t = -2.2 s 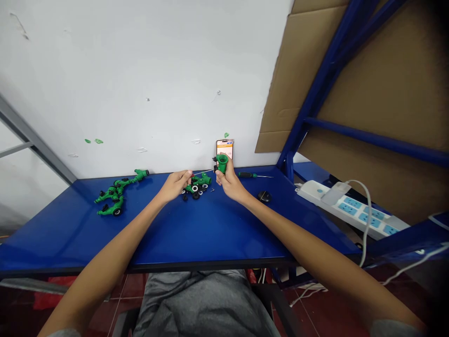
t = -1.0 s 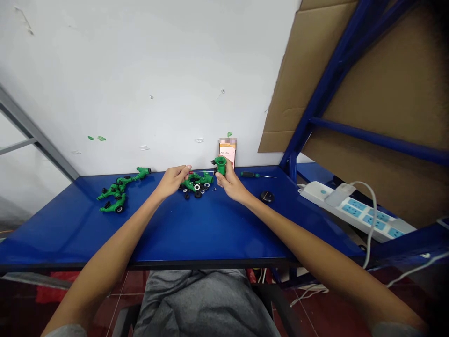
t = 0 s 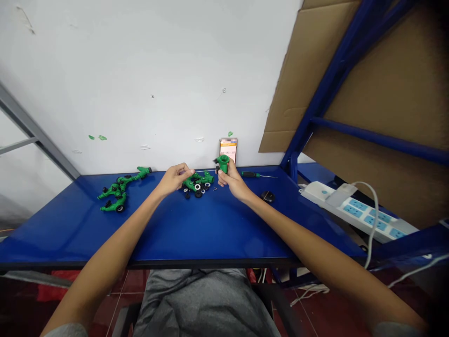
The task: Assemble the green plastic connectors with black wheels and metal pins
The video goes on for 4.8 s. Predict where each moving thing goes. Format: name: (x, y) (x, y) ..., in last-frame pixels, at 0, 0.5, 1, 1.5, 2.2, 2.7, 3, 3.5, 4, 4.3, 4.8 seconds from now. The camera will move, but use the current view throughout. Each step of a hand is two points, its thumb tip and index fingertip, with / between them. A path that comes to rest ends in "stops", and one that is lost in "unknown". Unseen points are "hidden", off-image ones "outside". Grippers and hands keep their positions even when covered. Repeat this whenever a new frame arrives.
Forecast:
green plastic connector body: (223, 164) (222, 164) (221, 165) (221, 165) (219, 167) (216, 170) (215, 170) (214, 172) (213, 173) stops
small screwdriver with red and clear handle: (195, 171) (195, 173) (195, 175) (196, 176) (196, 179) (195, 181) (195, 182) stops
left hand: (196, 170)/(188, 177) (195, 168)/(190, 180) (200, 178)/(193, 177) (199, 179)/(192, 179) (201, 180)/(195, 184) (202, 178)/(196, 187) (203, 184)/(196, 184) (205, 185)/(198, 187) (202, 185)/(199, 189) (200, 185)/(202, 186) (209, 189)/(207, 180)
right hand: (217, 171)/(218, 156) (217, 171)/(218, 158) (216, 172)/(218, 158) (216, 173)/(217, 158) (214, 175)/(215, 161) (212, 177)/(211, 165) (211, 178)/(211, 165) (210, 179)/(210, 164) (208, 181)/(208, 166) (209, 180)/(209, 165) (207, 182)/(206, 173)

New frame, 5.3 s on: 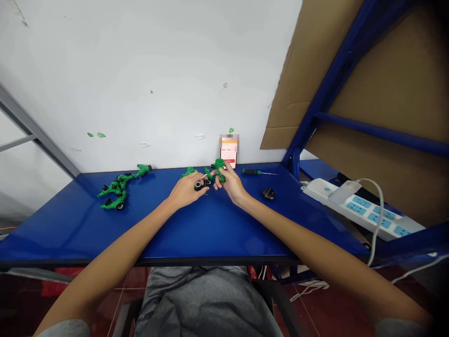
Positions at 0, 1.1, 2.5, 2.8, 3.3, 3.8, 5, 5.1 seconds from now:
left hand: (207, 187)/(207, 181) (199, 177)/(204, 180) (200, 175)/(201, 180) (198, 174)/(200, 179) (198, 174)/(199, 179) (200, 177)/(200, 179) stops

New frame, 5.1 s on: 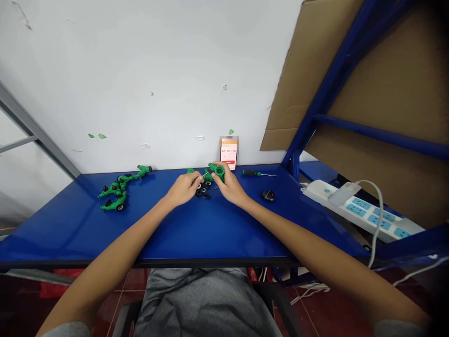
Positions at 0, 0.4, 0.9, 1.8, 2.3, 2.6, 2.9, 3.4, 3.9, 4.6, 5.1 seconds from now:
green plastic connector body: (217, 170) (217, 171) (217, 171) (217, 171) (215, 173) (215, 173) (213, 173) stops
small screwdriver with red and clear handle: (198, 180) (198, 180) (197, 181) (197, 181) (196, 181) (196, 181) (195, 181) (195, 182) (193, 183) (188, 186) (188, 188)
left hand: (201, 178)/(202, 184) (202, 178)/(203, 185) (201, 178)/(201, 186) (203, 180)/(201, 181) (203, 181)/(200, 183) (202, 179)/(201, 185) (202, 179)/(201, 186) (201, 179)/(203, 186) (207, 182)/(205, 180) (207, 176)/(205, 176) (207, 178)/(204, 183)
right hand: (213, 174)/(211, 164) (212, 175)/(211, 164) (212, 175)/(210, 164) (211, 175)/(210, 165) (211, 177)/(209, 166) (210, 178)/(208, 167) (210, 178)/(208, 167) (211, 178)/(208, 168) (210, 184)/(202, 170) (213, 181)/(202, 168) (212, 179)/(203, 167)

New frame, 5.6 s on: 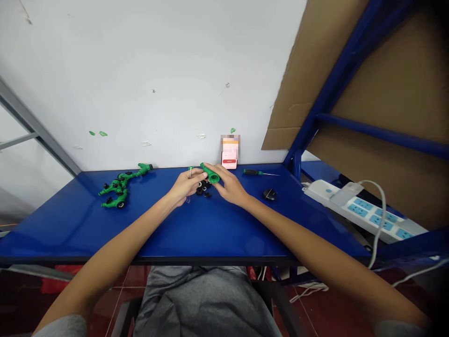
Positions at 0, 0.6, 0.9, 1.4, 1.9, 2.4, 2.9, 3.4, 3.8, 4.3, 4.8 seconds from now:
left hand: (208, 173)/(206, 176) (209, 175)/(206, 180) (209, 184)/(205, 182) (211, 188)/(211, 178) (207, 184)/(208, 172) (207, 184)/(206, 180) (204, 181)/(208, 178) (198, 175)/(201, 174) (196, 176)/(202, 176) (210, 182)/(209, 174) (208, 181)/(206, 173)
right hand: (212, 180)/(203, 164) (212, 172)/(210, 159) (212, 176)/(208, 164) (213, 174)/(210, 164) (213, 173)/(211, 164) (213, 175)/(211, 166) (214, 176)/(210, 169) (213, 175)/(213, 169) (211, 180)/(209, 174) (207, 183)/(208, 178) (209, 176)/(216, 166)

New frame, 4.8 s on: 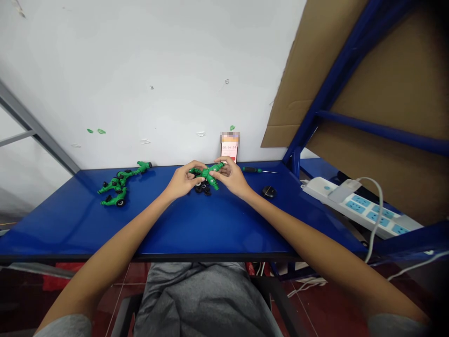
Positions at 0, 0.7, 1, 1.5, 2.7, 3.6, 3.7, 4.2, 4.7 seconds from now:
small screwdriver with red and clear handle: (188, 174) (187, 171) (186, 174) (177, 170) (182, 171) (182, 172) (182, 172) (177, 169) (186, 174)
left hand: (207, 179)/(205, 170) (204, 171)/(202, 164) (206, 174)/(205, 169) (198, 165)/(193, 165) (204, 173)/(199, 171) (202, 171)/(199, 170) (202, 172)/(199, 170) (197, 167)/(197, 168) (200, 174)/(204, 170)
right hand: (209, 174)/(215, 164) (211, 172)/(216, 161) (204, 184)/(207, 177) (210, 177)/(206, 164) (210, 171)/(216, 163) (209, 175)/(213, 167) (209, 174)/(213, 167) (215, 166)/(221, 161) (216, 164)/(222, 162)

